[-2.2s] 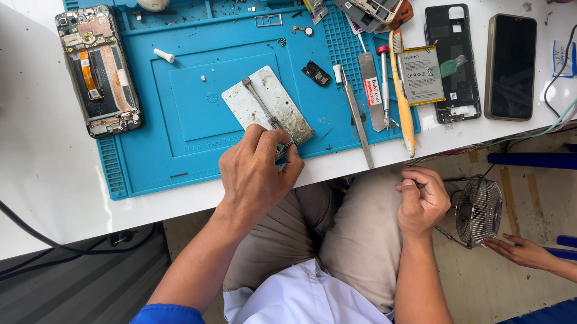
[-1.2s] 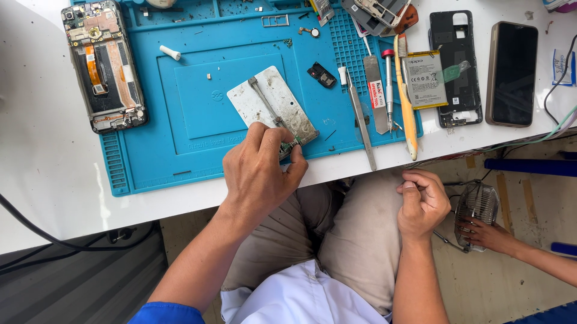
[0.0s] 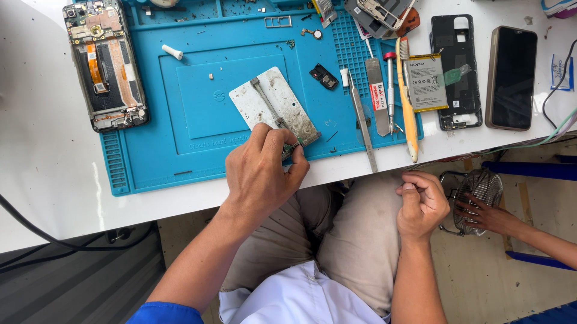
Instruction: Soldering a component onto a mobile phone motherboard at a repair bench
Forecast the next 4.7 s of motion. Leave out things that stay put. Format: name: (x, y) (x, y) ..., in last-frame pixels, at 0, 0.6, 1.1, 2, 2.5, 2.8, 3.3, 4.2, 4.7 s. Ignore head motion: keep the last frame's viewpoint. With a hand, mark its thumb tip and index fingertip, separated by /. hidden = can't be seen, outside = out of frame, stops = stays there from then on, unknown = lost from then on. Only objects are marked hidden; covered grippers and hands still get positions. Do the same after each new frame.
left hand: (293, 149)/(291, 142) (293, 149)/(291, 141) (293, 149)/(291, 141) (295, 150)/(291, 140) (287, 153)/(275, 119) (267, 153)/(262, 131) (209, 45)/(217, 19) (206, 59)/(217, 31) (209, 69)/(215, 37)
right hand: (409, 183)/(406, 179) (409, 183)/(405, 179) (409, 183)/(405, 179) (408, 183)/(405, 179) (409, 186)/(407, 182) (378, 198)/(386, 197) (309, 158)/(311, 147) (318, 162)/(316, 152) (317, 162)/(317, 152)

